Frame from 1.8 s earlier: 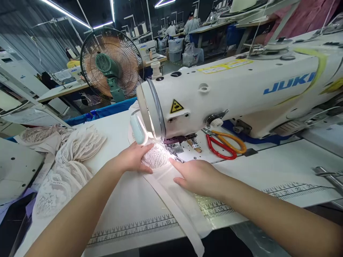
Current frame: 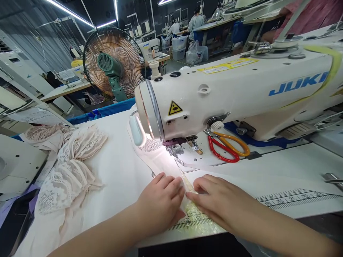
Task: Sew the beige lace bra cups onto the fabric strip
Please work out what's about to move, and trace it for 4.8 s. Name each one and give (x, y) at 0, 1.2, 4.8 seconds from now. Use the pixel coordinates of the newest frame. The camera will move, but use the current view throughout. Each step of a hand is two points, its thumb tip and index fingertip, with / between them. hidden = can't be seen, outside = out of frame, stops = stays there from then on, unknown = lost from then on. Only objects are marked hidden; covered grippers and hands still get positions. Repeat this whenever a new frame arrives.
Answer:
beige lace bra: (150, 148) (151, 147) (135, 130)
left hand: (185, 214)/(185, 192) (170, 171)/(173, 170) outside
right hand: (201, 200)/(192, 202) (184, 177)/(176, 162) unknown

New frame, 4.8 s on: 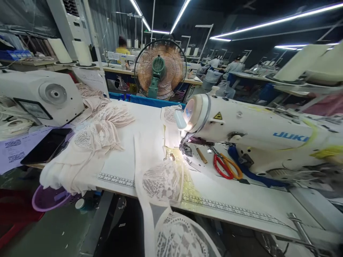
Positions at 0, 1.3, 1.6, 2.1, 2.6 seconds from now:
beige lace bra: (163, 200) (160, 206) (171, 208) (176, 215) (177, 218)
left hand: (173, 251)/(182, 244) (155, 176)/(156, 170) (167, 191)/(166, 188) (179, 194)/(171, 207) (182, 197)/(176, 207)

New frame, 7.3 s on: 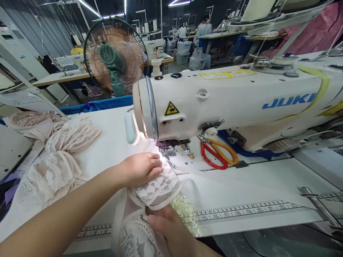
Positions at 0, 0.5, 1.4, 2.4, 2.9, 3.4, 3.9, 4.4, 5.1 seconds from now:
beige lace bra: (147, 203) (147, 201) (134, 198) (138, 207) (137, 216) (135, 197) (134, 188) (135, 176) (131, 184)
left hand: (161, 170)/(161, 169) (162, 172)/(161, 160) (144, 176)/(153, 172) (166, 188)/(164, 170) (161, 197)/(168, 185) (156, 178)/(163, 177) (153, 166)/(161, 165) (151, 155)/(157, 155) (133, 143)/(132, 149)
right hand: (148, 219)/(134, 179) (148, 209)/(138, 179) (166, 208)/(155, 190) (174, 184)/(166, 183) (174, 183)/(170, 187) (172, 182)/(165, 180) (174, 182)/(164, 177) (174, 182)/(164, 177) (170, 186)/(165, 182)

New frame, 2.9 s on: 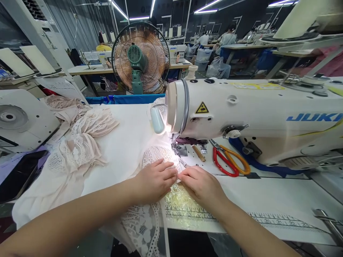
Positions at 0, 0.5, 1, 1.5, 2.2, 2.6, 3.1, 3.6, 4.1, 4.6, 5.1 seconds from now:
beige lace bra: (147, 200) (146, 184) (145, 177) (146, 167) (143, 173) (151, 173) (156, 175) (154, 174) (157, 173) (148, 162) (146, 158)
left hand: (172, 188)/(179, 179) (168, 171)/(174, 172) (165, 160)/(172, 161) (164, 150)/(169, 151) (150, 136)/(147, 142) (153, 114)/(154, 116) (145, 112)/(140, 113) (146, 131)/(144, 127) (140, 122)/(139, 123) (139, 122)/(137, 119) (141, 127)/(140, 122)
right hand: (185, 178)/(180, 181) (182, 178)/(176, 175) (184, 178)/(174, 172) (184, 178)/(175, 172) (180, 180)/(175, 176) (181, 180)/(176, 176) (182, 179)/(177, 174) (179, 178)/(175, 173) (176, 176)/(171, 172) (147, 176)/(140, 163) (147, 177)/(143, 168)

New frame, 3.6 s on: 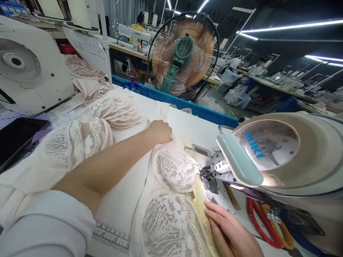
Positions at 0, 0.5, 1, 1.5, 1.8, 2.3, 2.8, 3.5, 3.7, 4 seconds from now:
beige lace bra: (169, 194) (173, 195) (170, 181) (169, 174) (171, 175) (172, 178) (172, 178) (170, 181) stops
left hand: (172, 139)/(169, 132) (171, 126)/(165, 125) (166, 124)/(163, 118) (167, 131)/(166, 124) unknown
right hand: (212, 223)/(204, 211) (213, 223)/(205, 211) (169, 202)/(163, 181) (169, 205)/(165, 188) (169, 202)/(165, 189) (170, 206)/(165, 193) (177, 125)/(176, 121) (177, 126)/(175, 131) (185, 130)/(186, 126) (181, 130)/(177, 129)

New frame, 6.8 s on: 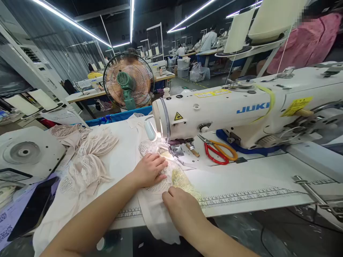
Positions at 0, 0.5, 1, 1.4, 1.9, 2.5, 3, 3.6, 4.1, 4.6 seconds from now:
beige lace bra: (158, 175) (158, 172) (158, 169) (160, 168) (161, 166) (162, 167) (159, 163) (163, 164) (162, 157) (160, 152)
left hand: (167, 177)/(167, 164) (172, 182)/(169, 165) (175, 175)/(169, 160) (178, 177)/(172, 164) (177, 170)/(172, 156) (177, 170)/(173, 158) (171, 164)/(170, 154) (163, 188)/(164, 159) (160, 173)/(160, 150) (158, 164)/(158, 146)
right hand: (175, 201)/(168, 205) (183, 188)/(179, 191) (184, 184)/(178, 185) (184, 184)/(181, 187) (184, 180)/(181, 183) (183, 179)/(181, 183) (182, 179)/(177, 178) (186, 182)/(182, 180) (182, 173)/(179, 172) (178, 171)/(174, 161)

